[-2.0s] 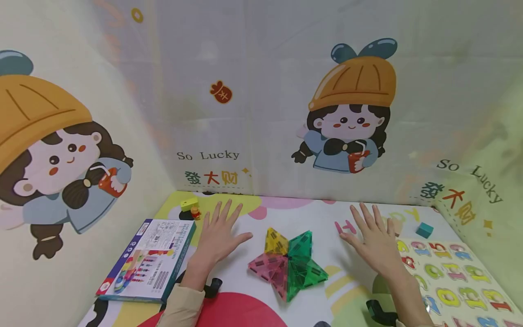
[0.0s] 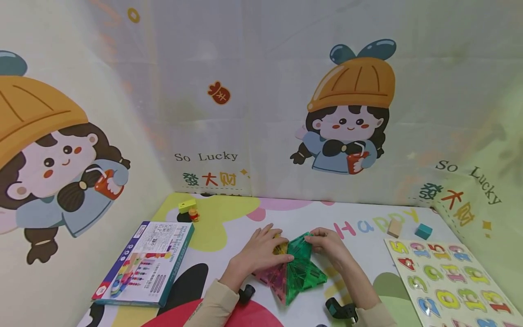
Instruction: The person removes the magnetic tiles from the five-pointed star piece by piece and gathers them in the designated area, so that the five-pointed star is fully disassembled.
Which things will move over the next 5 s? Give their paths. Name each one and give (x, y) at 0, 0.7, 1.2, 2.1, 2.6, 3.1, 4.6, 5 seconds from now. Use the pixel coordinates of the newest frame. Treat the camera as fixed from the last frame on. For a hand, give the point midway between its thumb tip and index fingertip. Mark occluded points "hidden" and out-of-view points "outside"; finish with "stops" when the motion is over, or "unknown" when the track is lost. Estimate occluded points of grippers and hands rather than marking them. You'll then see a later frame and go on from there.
green right-triangle magnetic tile: (302, 246) (303, 249) (326, 234) (327, 227) (332, 227) stops
green right-triangle magnetic tile: (293, 243) (293, 243) (293, 243) (293, 243) (297, 243) (298, 245) (326, 213) (329, 216)
right hand: (307, 240) (308, 243) (335, 225) (330, 221) (304, 239) (304, 238) (339, 212) (343, 213)

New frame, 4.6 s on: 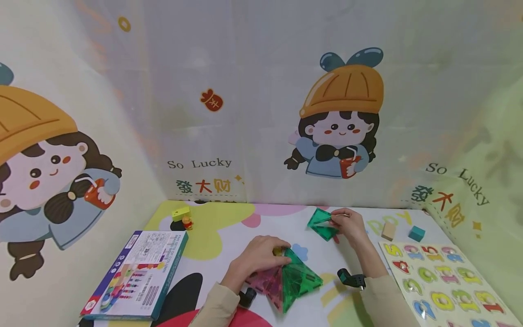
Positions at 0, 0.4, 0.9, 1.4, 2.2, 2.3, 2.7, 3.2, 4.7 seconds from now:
green equilateral magnetic tile: (291, 256) (291, 256) (291, 256) (293, 256) (313, 250) (319, 250) (324, 253) stops
left hand: (292, 256) (292, 257) (292, 257) (292, 256) (290, 262) (290, 264) (289, 266) (291, 270) (291, 276)
right hand: (333, 216) (338, 217) (319, 235) (298, 257) (317, 245) (322, 245) (327, 245) (311, 267) (312, 270)

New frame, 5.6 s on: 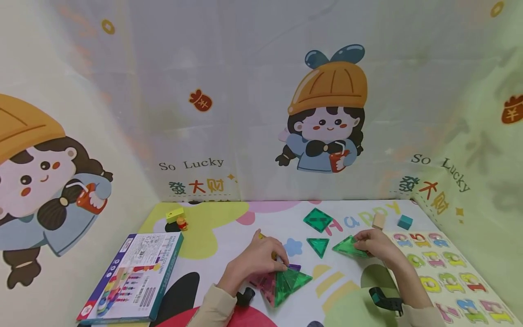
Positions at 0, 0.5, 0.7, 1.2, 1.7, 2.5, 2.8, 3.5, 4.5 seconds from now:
green right-triangle magnetic tile: (297, 278) (297, 278) (297, 278) (292, 280) (293, 279) (294, 276) (312, 270) (349, 275) (357, 275)

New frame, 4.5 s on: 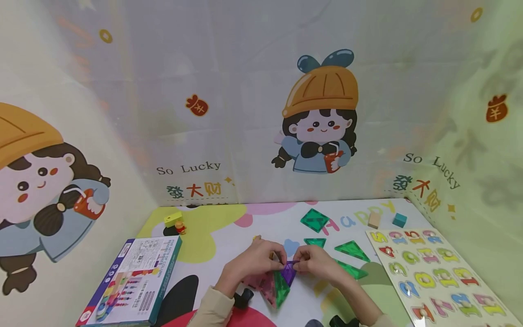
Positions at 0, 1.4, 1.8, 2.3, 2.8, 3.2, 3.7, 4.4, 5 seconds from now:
purple equilateral magnetic tile: (288, 272) (287, 249) stops
green right-triangle magnetic tile: (281, 290) (281, 290) (283, 287) (284, 287) (284, 281) (288, 272) (289, 223) (279, 211) (283, 211)
left hand: (285, 270) (281, 278) (281, 278) stops
right hand: (294, 270) (295, 245) (287, 283) (288, 287) (288, 283) (293, 272) (291, 221) (284, 218) (286, 291)

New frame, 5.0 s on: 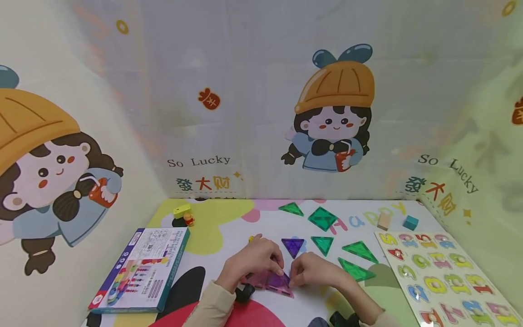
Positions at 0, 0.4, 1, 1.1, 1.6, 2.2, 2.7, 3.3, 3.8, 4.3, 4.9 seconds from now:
pink right-triangle magnetic tile: (280, 289) (280, 281) (286, 270) (288, 268) (293, 230) (288, 221) stops
purple equilateral magnetic tile: (277, 281) (276, 276) (272, 277) (274, 273) (276, 267) (276, 267) (276, 266) (274, 262) (277, 263) (294, 269) (329, 288)
left hand: (283, 276) (283, 272) (278, 275) (276, 274) (276, 270) (277, 269) (278, 268) (270, 264) stops
right hand: (292, 288) (289, 291) (295, 273) (298, 268) (302, 231) (300, 228) (283, 268) (281, 263) (284, 263) (302, 267) (327, 272)

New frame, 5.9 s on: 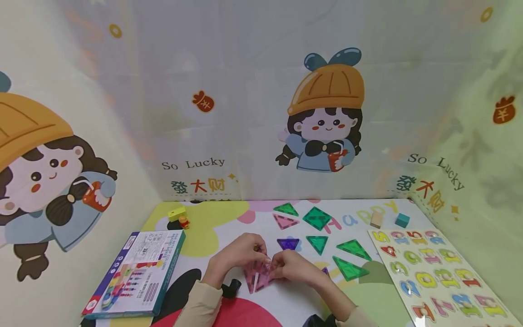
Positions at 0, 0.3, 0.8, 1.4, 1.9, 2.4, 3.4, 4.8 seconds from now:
pink right-triangle magnetic tile: (263, 279) (271, 273) (271, 237) (254, 215) stops
pink triangular magnetic tile: hidden (259, 265) (259, 265) (259, 265) (259, 265) (256, 261) (260, 261) (253, 232)
magnetic tile star assembly with yellow and pink tiles: (251, 271) (251, 271) (251, 271) (251, 271) (251, 271) (242, 257) stops
left hand: (267, 263) (267, 261) (261, 233) (243, 218) (247, 230) (259, 252) (261, 255) (244, 228)
right hand: (271, 279) (274, 269) (277, 253) (273, 270) (270, 272) (260, 272) (265, 267) (266, 270)

